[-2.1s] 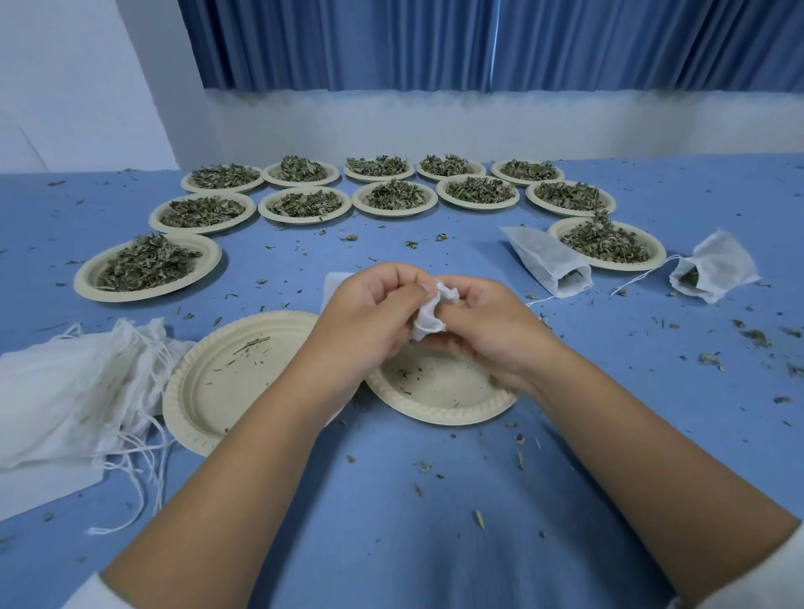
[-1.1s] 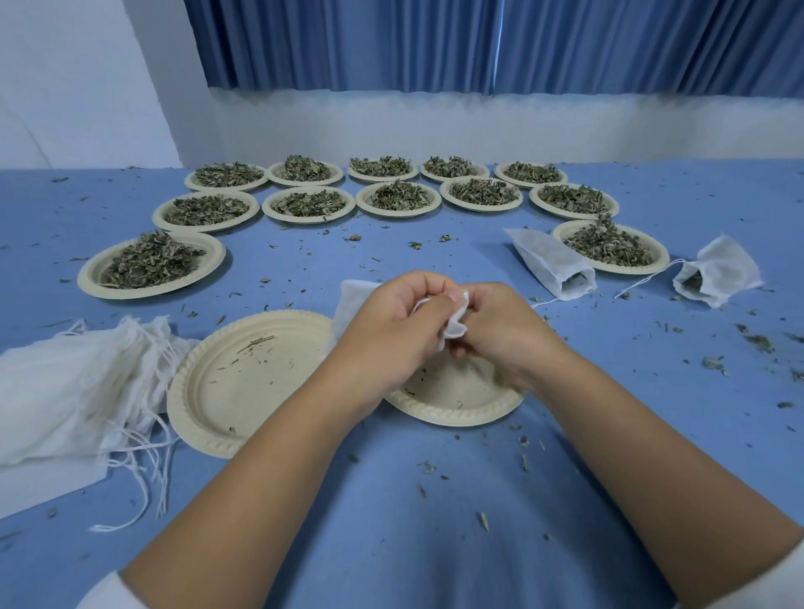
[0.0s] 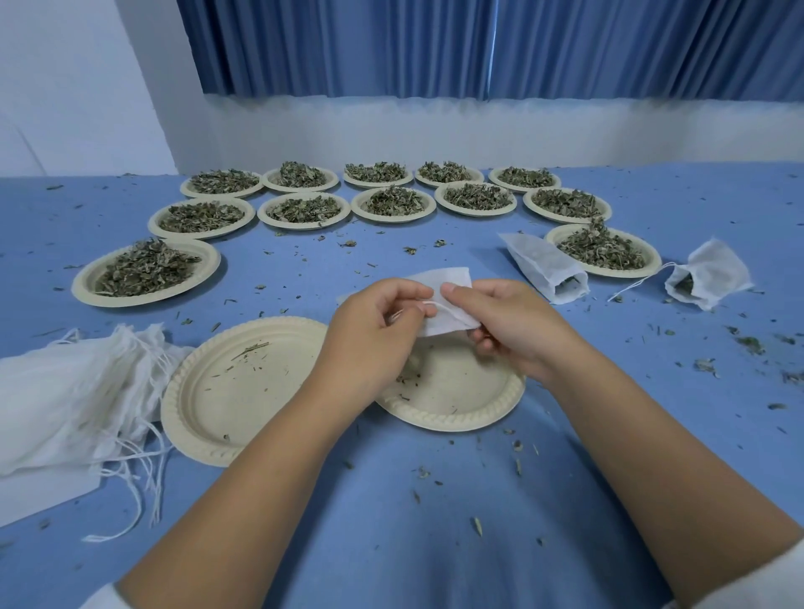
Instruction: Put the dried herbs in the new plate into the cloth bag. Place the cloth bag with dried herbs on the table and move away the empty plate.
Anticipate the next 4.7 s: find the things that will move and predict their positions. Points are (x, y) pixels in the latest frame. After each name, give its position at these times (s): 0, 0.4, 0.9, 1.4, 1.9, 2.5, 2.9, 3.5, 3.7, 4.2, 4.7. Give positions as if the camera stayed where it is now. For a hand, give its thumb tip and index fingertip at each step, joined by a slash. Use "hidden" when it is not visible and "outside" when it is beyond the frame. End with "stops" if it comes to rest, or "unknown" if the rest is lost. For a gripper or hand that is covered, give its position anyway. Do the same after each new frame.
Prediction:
white drawstring cloth bag: (437, 301) (509, 254) (494, 269) stops
beige paper plate: (446, 374) (446, 374) (449, 389) (446, 363) (287, 367) (244, 363) (232, 347) (225, 349) (224, 348) (234, 347) (234, 352)
paper plate of dried herbs: (146, 272) (146, 272) (146, 272) (146, 272) (146, 272) (146, 272) (146, 272) (150, 273) (172, 266) (294, 232) (403, 330)
left hand: (412, 303)/(435, 293) (401, 300)/(408, 283) (376, 314)/(373, 301) (380, 308)/(380, 305) (253, 319)/(263, 327) (204, 322)/(218, 329) (219, 295)/(228, 308) (230, 283)/(235, 300) (237, 279)/(244, 301) (241, 271)/(257, 282) (291, 290)/(302, 304)
right hand: (440, 286)/(446, 315) (514, 262)/(510, 266) (488, 297)/(499, 332) (473, 305)/(473, 312) (364, 316)/(362, 315) (320, 316)/(321, 316) (274, 281)/(279, 285) (219, 263)/(226, 260) (249, 267)/(249, 258) (352, 248)/(357, 246) (443, 298)/(444, 306)

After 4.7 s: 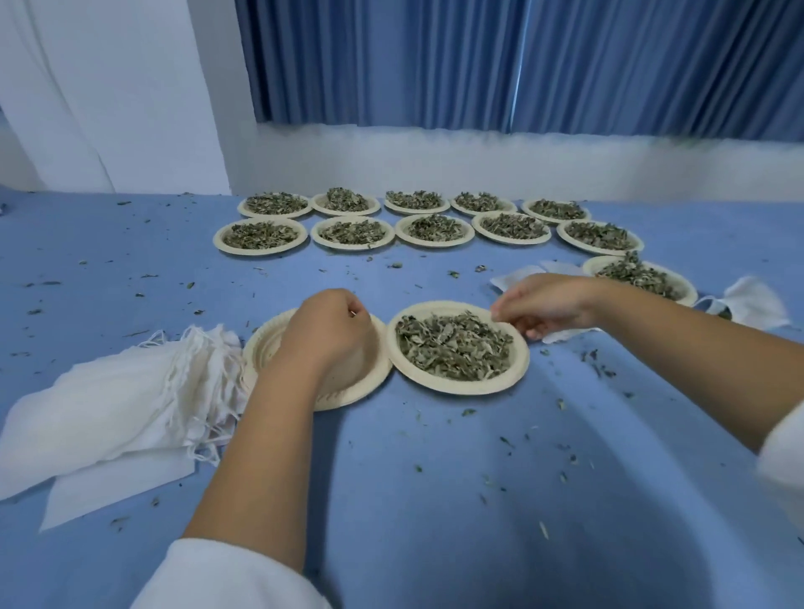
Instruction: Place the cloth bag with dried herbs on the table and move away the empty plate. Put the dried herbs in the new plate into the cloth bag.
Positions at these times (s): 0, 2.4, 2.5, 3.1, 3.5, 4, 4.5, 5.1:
paper plate of dried herbs: (456, 348) (479, 390) stops
white drawstring cloth bag: (119, 402) (185, 248) (231, 227) (392, 233) (409, 226) (435, 254) (389, 251) (397, 271)
right hand: (492, 320)/(492, 327) (251, 241)/(240, 241) (294, 227)/(287, 226) (415, 272)/(426, 256) (430, 254)/(421, 243) (431, 277)/(438, 244) (420, 279)/(434, 252) (404, 275)/(399, 295)

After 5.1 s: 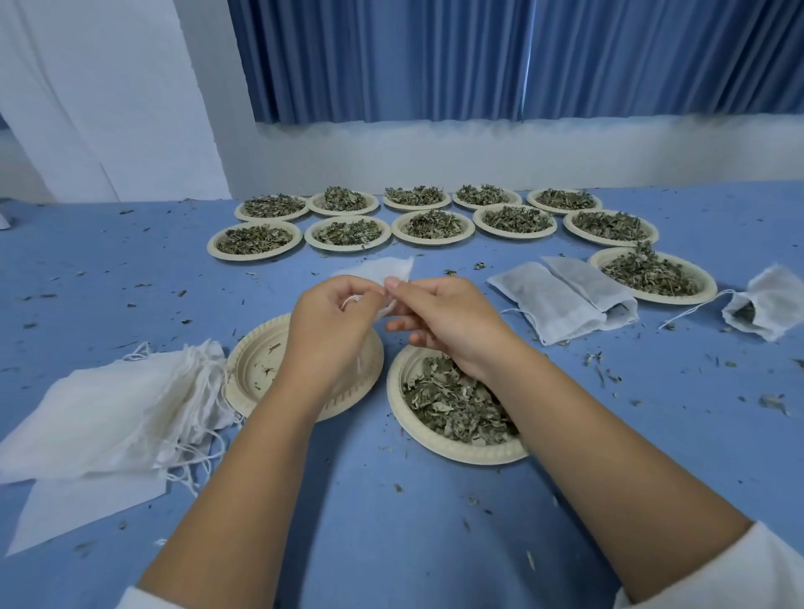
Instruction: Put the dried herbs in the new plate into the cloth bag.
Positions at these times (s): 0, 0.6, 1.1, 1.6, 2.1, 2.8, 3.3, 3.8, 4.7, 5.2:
white drawstring cloth bag: (374, 276) (373, 306) (376, 311) (375, 309) (379, 306) (376, 308) (401, 303) (370, 316) (365, 311) (377, 322)
bunch of dried herbs: hidden hidden (458, 381) (460, 372) (454, 349) (479, 297) (457, 304) (461, 326) (460, 338) (454, 335)
left hand: (380, 285)/(388, 293) (376, 300)/(378, 308) (397, 315)/(391, 324) (397, 311)/(393, 320) (395, 306)/(396, 318) (400, 308)/(401, 319) (415, 308)/(419, 319) (427, 308)/(427, 321) (433, 319)/(434, 328) (459, 338)/(457, 347)
right hand: (383, 280)/(378, 302) (447, 313)/(428, 305) (428, 394)/(422, 368) (443, 381)/(446, 343) (455, 356)/(449, 335) (472, 306)/(465, 289) (447, 312)/(446, 294) (444, 329)/(442, 316) (438, 321)/(443, 310) (442, 341)/(440, 330)

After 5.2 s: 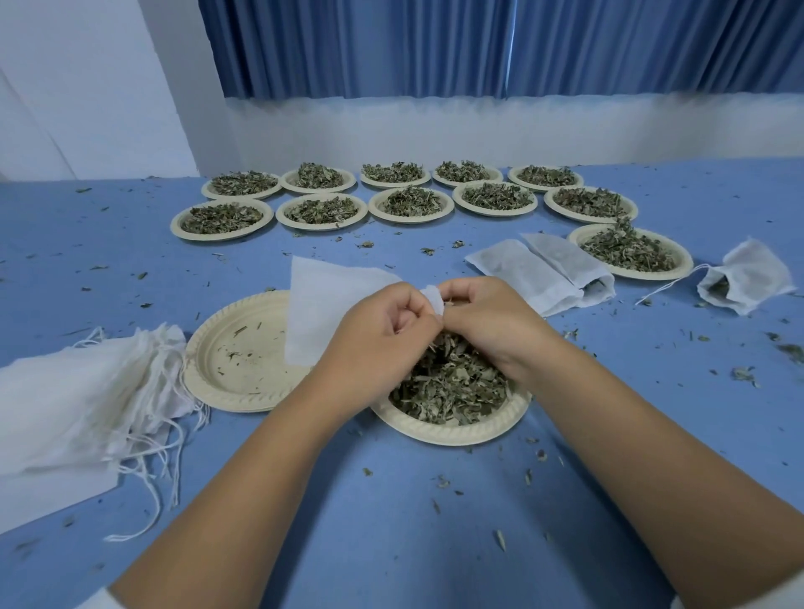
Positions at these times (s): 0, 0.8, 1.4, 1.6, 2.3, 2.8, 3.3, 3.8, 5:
white drawstring cloth bag: (345, 301) (361, 297) (377, 299) (380, 301) (381, 297) (361, 315) (327, 320) (341, 314) (396, 322)
bunch of dried herbs: (426, 313) (415, 307) (392, 301) (394, 303) (390, 302) hidden hidden hidden hidden
left hand: (431, 316)/(429, 326) (395, 292)/(396, 307) (373, 280)/(373, 300) (376, 280)/(377, 298) (371, 278)/(371, 295) (390, 284)/(392, 301) (402, 297)/(404, 312) (394, 300)/(389, 311) (388, 288)/(394, 303)
right hand: (415, 320)/(413, 308) (404, 313)/(404, 305) (418, 374)/(417, 346) (415, 381)/(411, 353) (428, 321)/(429, 287) (410, 303)/(422, 276) (412, 313)/(414, 285) (407, 308)/(406, 293) (400, 302)/(397, 301)

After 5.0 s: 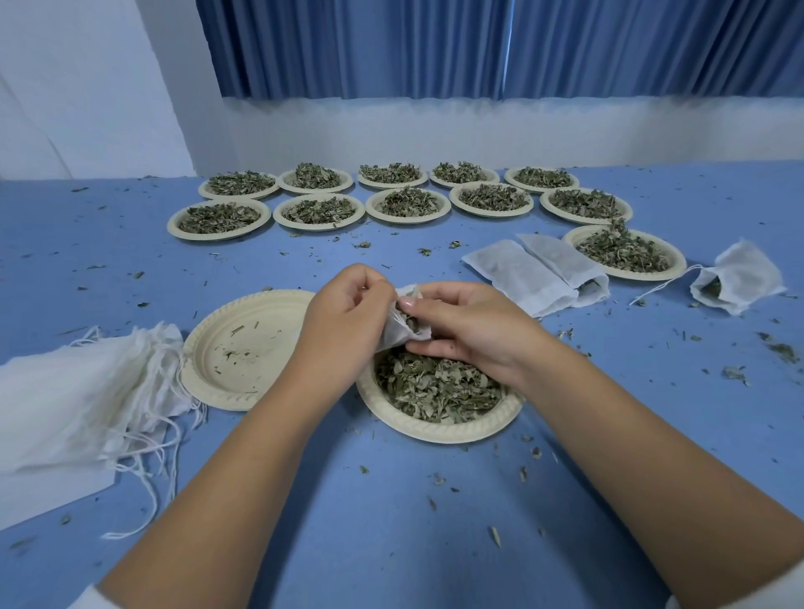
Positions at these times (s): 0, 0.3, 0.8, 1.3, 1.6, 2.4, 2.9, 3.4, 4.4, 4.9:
white drawstring cloth bag: (393, 321) (413, 327) (392, 308) (390, 304) (388, 302) (396, 304) (336, 305) (324, 306) (394, 313) (391, 312)
left hand: (385, 288)/(391, 302) (409, 298)/(410, 312) (374, 280)/(375, 293) (377, 277)/(376, 291) (370, 276)/(372, 287) (390, 283)/(389, 293) (405, 293)/(406, 305) (409, 294)/(409, 306) (406, 295)/(411, 309) (386, 288)/(392, 298)
right hand: (397, 302)/(394, 300) (404, 321)/(409, 312) (417, 302)/(415, 309) (395, 379)/(393, 353) (401, 359)/(397, 343) (421, 321)/(427, 319) (414, 318)/(423, 291) (410, 321)/(407, 302) (409, 318)/(412, 317) (412, 296)/(414, 312)

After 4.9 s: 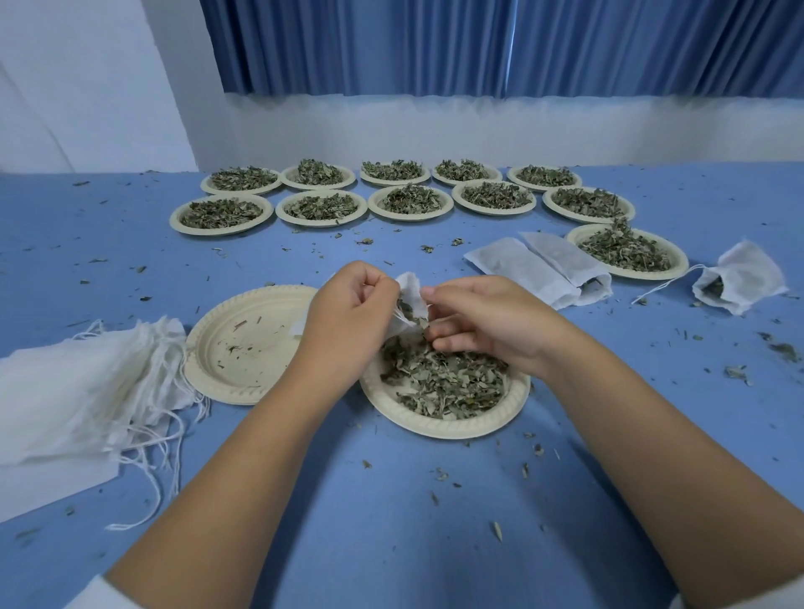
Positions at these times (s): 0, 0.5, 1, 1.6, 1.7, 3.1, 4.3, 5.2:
white drawstring cloth bag: (394, 308) (352, 300) (391, 323) (386, 310) (389, 309) (388, 308) (351, 317) (346, 303)
left hand: (389, 283)/(395, 294) (392, 284)/(398, 299) (415, 299)/(420, 312) (374, 274)/(376, 294) (375, 274)/(378, 293) (376, 273)/(377, 293) (398, 287)/(400, 301) (399, 291)/(404, 307)
right hand: (415, 292)/(417, 308) (418, 314)/(416, 299) (405, 326)/(406, 317) (441, 400)/(427, 357) (431, 391)/(419, 353) (444, 303)/(437, 277) (414, 326)/(409, 308) (407, 315)/(409, 296)

